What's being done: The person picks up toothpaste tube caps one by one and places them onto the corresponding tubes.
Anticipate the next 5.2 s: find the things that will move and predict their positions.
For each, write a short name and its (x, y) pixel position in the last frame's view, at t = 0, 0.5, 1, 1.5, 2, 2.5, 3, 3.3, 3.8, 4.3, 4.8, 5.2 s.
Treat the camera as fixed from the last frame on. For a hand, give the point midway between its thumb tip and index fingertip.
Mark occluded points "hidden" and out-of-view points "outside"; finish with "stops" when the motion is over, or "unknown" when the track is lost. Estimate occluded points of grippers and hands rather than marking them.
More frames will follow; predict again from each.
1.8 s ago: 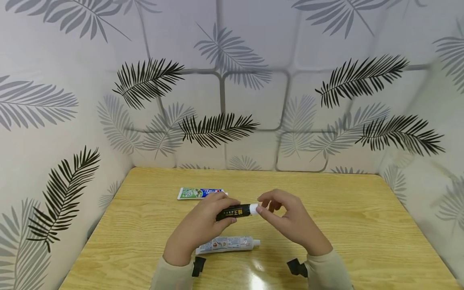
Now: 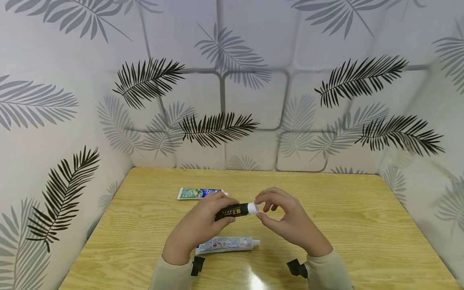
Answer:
black toothpaste tube: (224, 212) (225, 213) (225, 213) (226, 213) (226, 212) (225, 212) (226, 213) (226, 213) (226, 214) (222, 218) (220, 222) (220, 223)
wide white cap: (252, 208) (254, 210) (253, 210) (255, 210) (255, 208) (255, 209) (256, 210) (255, 209) (255, 211) (249, 214) (247, 218) (245, 218)
left hand: (239, 207) (240, 209) (240, 209) (240, 209) (241, 208) (240, 208) (241, 209) (240, 208) (240, 209) (235, 213) (235, 218) (233, 217)

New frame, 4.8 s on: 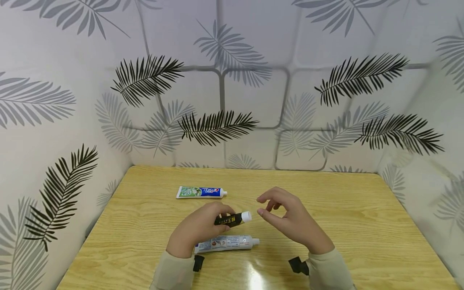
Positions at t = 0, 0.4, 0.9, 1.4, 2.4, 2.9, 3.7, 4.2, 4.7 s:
wide white cap: (246, 217) (244, 217) (245, 219) (245, 229) stops
left hand: (234, 217) (232, 216) (231, 217) (231, 213) (220, 204) (212, 198) (208, 190) stops
right hand: (257, 202) (258, 203) (258, 203) (260, 203) (282, 201) (286, 210) (292, 215) (293, 218) (293, 219)

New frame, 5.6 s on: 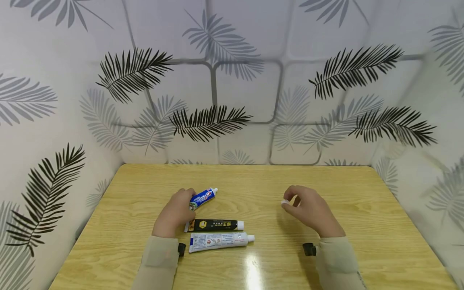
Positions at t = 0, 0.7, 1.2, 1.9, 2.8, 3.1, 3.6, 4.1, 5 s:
blue and green toothpaste tube: (197, 200) (215, 200) (227, 204) (228, 205) (229, 206) (229, 206) (230, 208) (227, 206) (226, 206)
small white cap: (285, 202) (273, 198) (268, 199) (263, 202) (261, 203) (261, 204) (260, 206) (260, 202) (258, 203)
left hand: (199, 199) (218, 197) (227, 200) stops
right hand: (280, 199) (268, 195) (265, 196) (261, 197) (259, 199) (258, 199) (259, 195) (262, 192) (259, 199)

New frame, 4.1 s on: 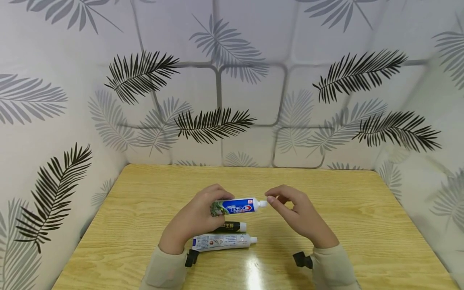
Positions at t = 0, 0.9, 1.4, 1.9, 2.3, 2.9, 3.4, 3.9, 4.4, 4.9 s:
right hand: (265, 193) (262, 201) (262, 200) (262, 198) (263, 198) (262, 203) (261, 203) (261, 203) (262, 201) (261, 205)

